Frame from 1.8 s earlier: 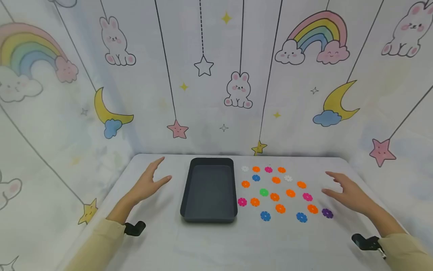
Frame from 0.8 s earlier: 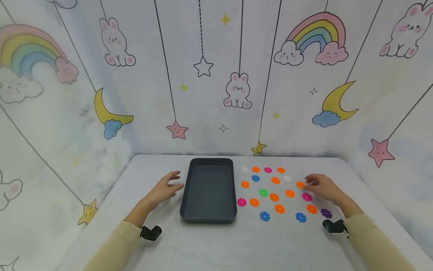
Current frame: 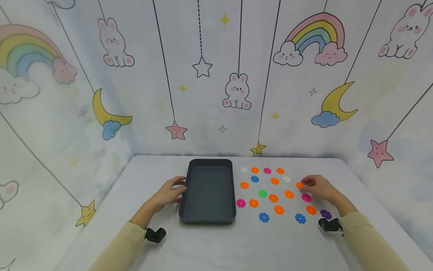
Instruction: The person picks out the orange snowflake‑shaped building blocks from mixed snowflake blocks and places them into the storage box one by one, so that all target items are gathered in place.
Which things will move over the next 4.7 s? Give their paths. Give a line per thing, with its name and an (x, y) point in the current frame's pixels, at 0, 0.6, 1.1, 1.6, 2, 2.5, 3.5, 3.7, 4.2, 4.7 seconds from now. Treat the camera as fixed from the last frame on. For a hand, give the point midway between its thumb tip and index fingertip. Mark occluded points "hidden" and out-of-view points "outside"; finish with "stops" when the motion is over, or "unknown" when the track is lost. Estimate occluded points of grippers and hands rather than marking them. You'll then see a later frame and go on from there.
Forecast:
orange snowflake block: (300, 185) (300, 186) (300, 186) (289, 185) (278, 185) (261, 187) (225, 198) (218, 199) (203, 202) (193, 205)
right hand: (303, 187) (304, 188) (304, 187) (292, 185) (283, 185) (265, 187) (228, 197) (222, 199) (205, 201) (196, 204)

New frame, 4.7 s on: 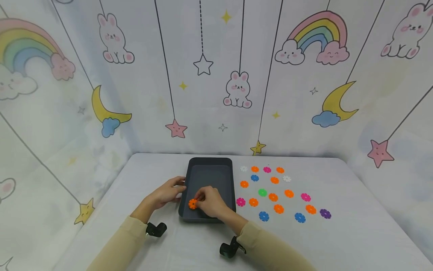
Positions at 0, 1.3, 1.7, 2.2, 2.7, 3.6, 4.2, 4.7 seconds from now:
right hand: (196, 203) (205, 203) (222, 203) (262, 186) (284, 168) (284, 170) (284, 171) (285, 168)

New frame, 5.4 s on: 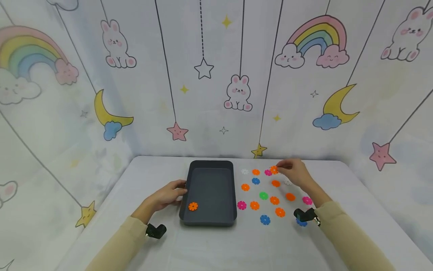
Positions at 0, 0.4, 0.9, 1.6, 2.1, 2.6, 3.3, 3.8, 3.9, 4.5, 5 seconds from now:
orange snowflake block: (274, 169) (268, 172) (251, 176) (221, 194) (208, 205) (205, 209) stops
right hand: (279, 168) (272, 171) (255, 175) (224, 192) (210, 203) (207, 208) (213, 204) (239, 201) (248, 199) (300, 200) (316, 212)

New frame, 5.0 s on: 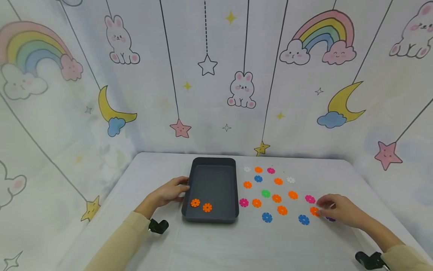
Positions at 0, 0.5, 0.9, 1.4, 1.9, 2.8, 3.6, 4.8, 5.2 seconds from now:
orange snowflake block: (314, 211) (315, 212) (315, 211) (313, 209) (297, 198) (255, 189) (225, 191) (211, 195) (210, 194)
right hand: (319, 211) (319, 213) (318, 212) (316, 208) (301, 197) (258, 189) (228, 190) (211, 193) (211, 195)

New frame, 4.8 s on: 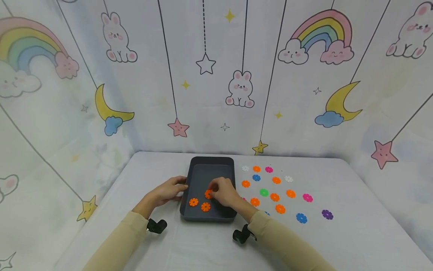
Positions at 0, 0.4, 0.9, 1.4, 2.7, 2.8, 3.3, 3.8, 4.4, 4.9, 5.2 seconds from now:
orange snowflake block: (291, 193) (291, 193) (291, 193) (291, 193) (291, 193) (291, 193) (291, 194) (291, 193) (286, 190) (269, 183) (257, 181)
right hand: (210, 193) (209, 194) (216, 191) (248, 186) (295, 192) (295, 193) (295, 195) (295, 195) (289, 189) (272, 183) (261, 182)

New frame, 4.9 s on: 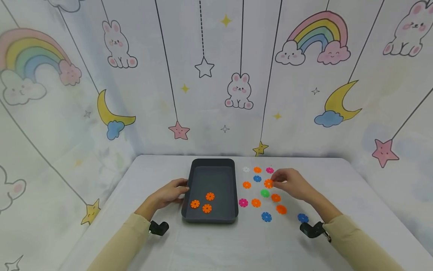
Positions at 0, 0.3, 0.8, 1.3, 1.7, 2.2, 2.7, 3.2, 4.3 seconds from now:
orange snowflake block: (269, 183) (257, 182) (236, 182) (222, 196) (218, 202) stops
right hand: (273, 184) (262, 182) (241, 183) (224, 196) (220, 201) (219, 202) (222, 196) (251, 183) (281, 181)

